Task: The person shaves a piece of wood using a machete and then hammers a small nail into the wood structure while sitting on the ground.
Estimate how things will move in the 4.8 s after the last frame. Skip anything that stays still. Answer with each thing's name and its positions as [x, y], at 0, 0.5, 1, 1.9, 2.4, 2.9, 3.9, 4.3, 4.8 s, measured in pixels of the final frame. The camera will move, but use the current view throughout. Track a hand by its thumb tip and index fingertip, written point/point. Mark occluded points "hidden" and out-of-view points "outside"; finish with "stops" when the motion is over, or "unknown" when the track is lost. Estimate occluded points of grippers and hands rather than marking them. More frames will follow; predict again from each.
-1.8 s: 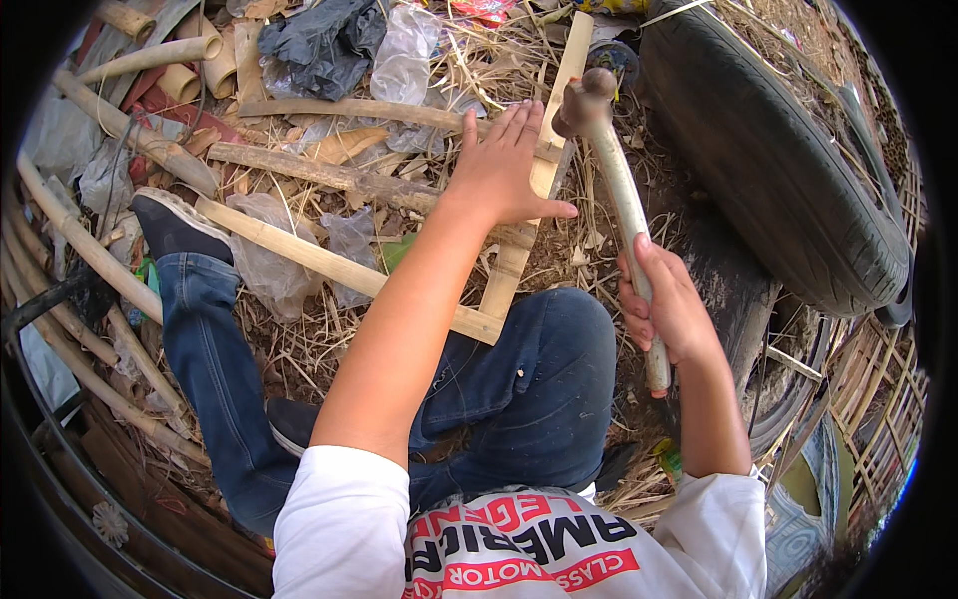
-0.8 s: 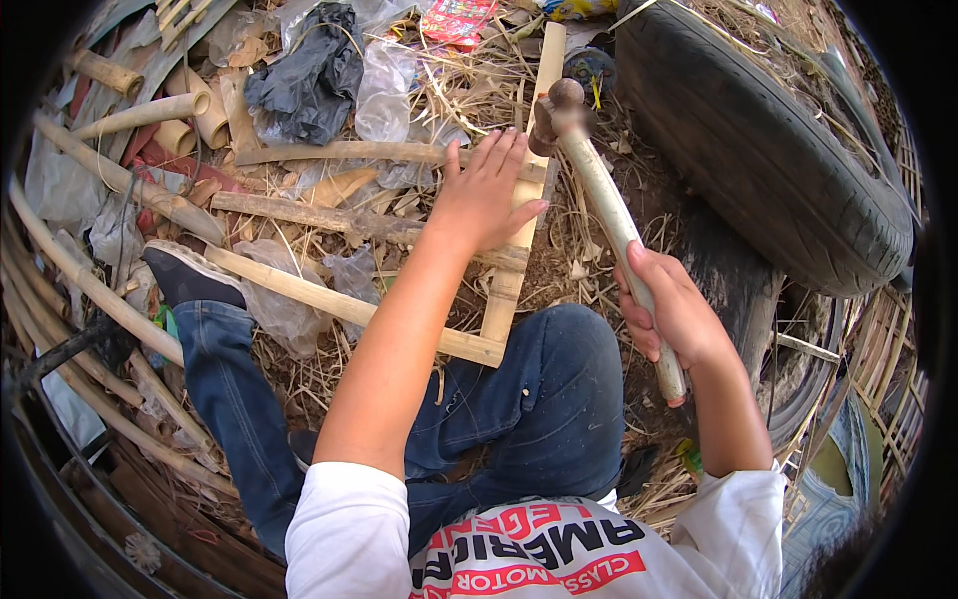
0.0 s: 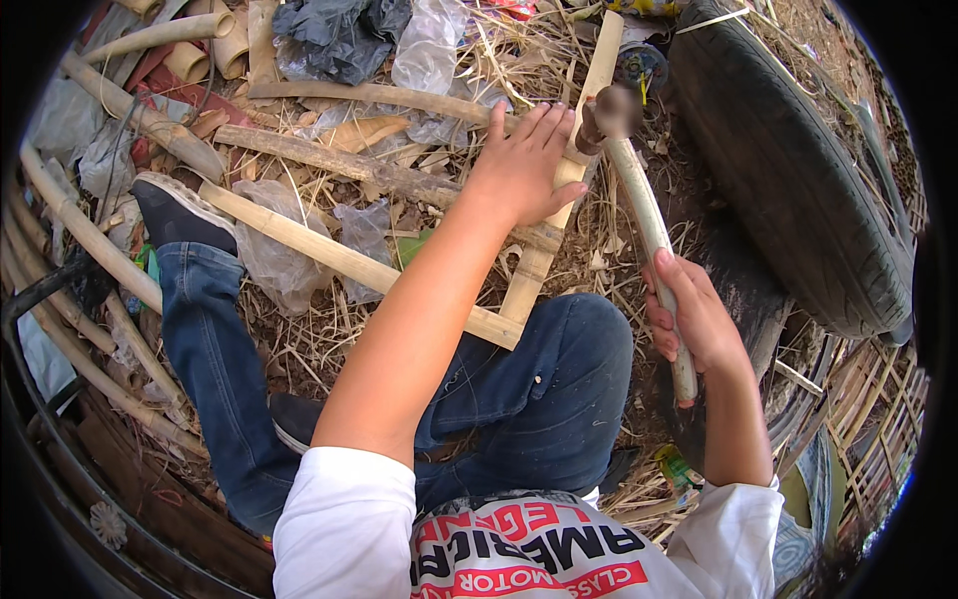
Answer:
ball-peen hammer with pale handle: [644, 210] [658, 204] [667, 202] [671, 196] [648, 225] [657, 217] [656, 203] [647, 193] [698, 173]
right hand: [668, 243]/[656, 289] [681, 243]/[662, 289] [682, 243]/[662, 286] [680, 238]/[663, 281] [648, 270]/[652, 300] [655, 289]/[662, 262] [670, 254]/[677, 229] [662, 246]/[668, 226] [678, 253]/[681, 229]

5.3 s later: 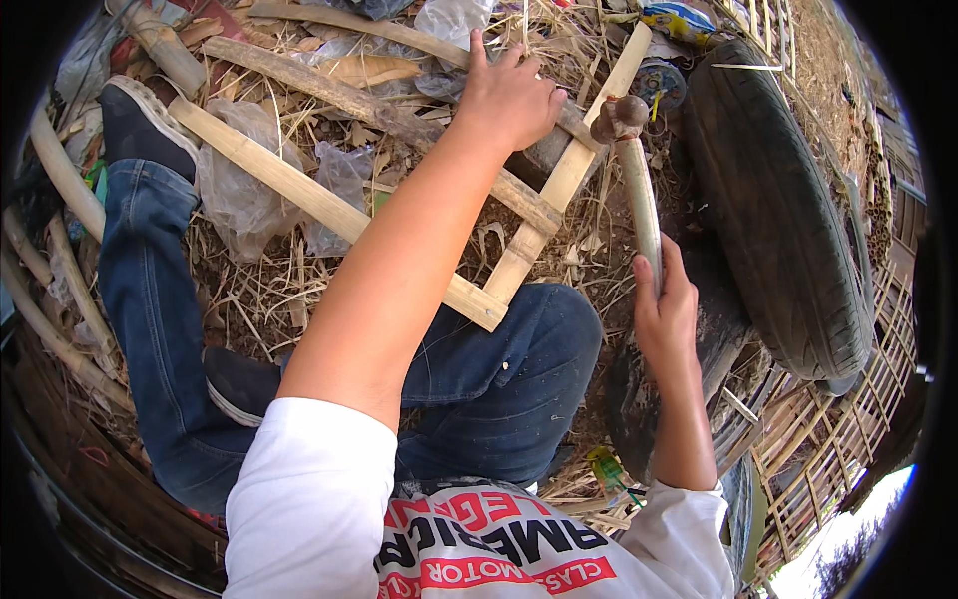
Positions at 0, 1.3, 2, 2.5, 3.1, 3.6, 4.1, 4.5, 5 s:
ball-peen hammer with pale handle: [642, 207] [673, 197] [659, 210] [723, 208] [653, 266] [612, 294] [611, 302] [621, 332] [621, 332]
bamboo frame with three slats: [434, 142] [441, 154] [444, 158] [449, 158] [429, 154] [429, 147] [380, 230] [352, 323] [371, 293]
left hand: [559, 95]/[545, 82] [555, 95]/[545, 80] [556, 94]/[547, 79] [559, 92]/[546, 79] [554, 103]/[548, 60] [553, 223]/[502, 178] [490, 373]/[442, 255] [435, 416]/[422, 376] [431, 395]/[433, 365]
right hand: [651, 261]/[663, 240] [670, 255]/[670, 237] [672, 254]/[668, 239] [692, 256]/[691, 239] [643, 313]/[649, 298] [600, 330]/[604, 319] [593, 335]/[614, 320] [549, 369]/[540, 351] [464, 259]/[485, 205]

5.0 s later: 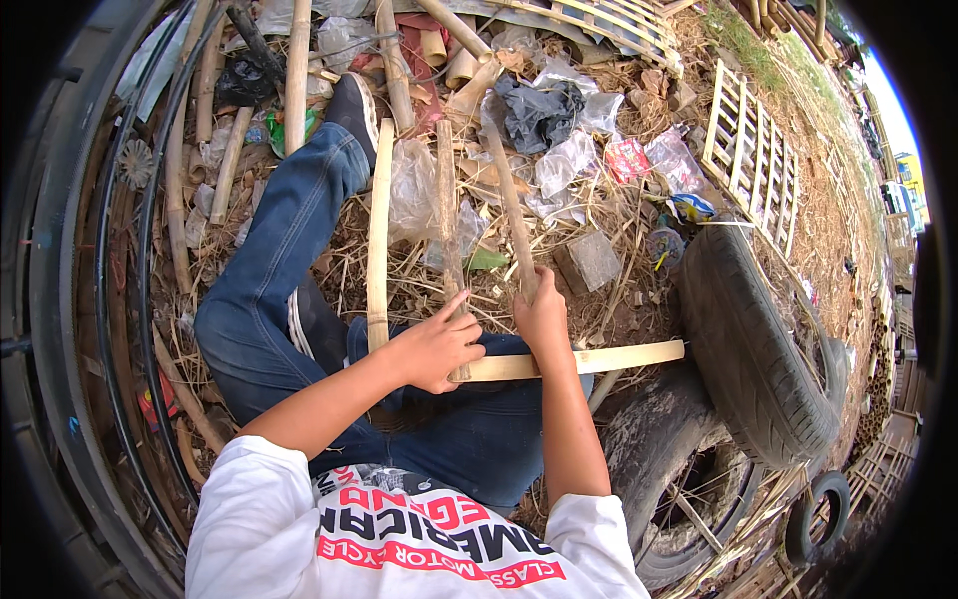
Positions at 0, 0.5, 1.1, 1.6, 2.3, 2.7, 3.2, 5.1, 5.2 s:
bamboo frame with three slats: [454, 292] [458, 278] [456, 221] [456, 225] [464, 243] [452, 246] [469, 235] [461, 246] [463, 247]
left hand: [456, 384]/[469, 357] [458, 379]/[479, 356] [459, 319]/[486, 289] [462, 328]/[484, 288] [413, 240]/[403, 235] [400, 248]/[390, 244] [421, 251]/[413, 252] [406, 252]/[401, 247] [408, 254]/[401, 247]
right hand: [516, 297]/[538, 271] [538, 292]/[559, 268] [535, 230]/[551, 211] [533, 238]/[548, 217] [618, 323]/[646, 334] [592, 296]/[620, 294] [601, 274]/[633, 268] [568, 320]/[630, 292] [567, 328]/[626, 302]

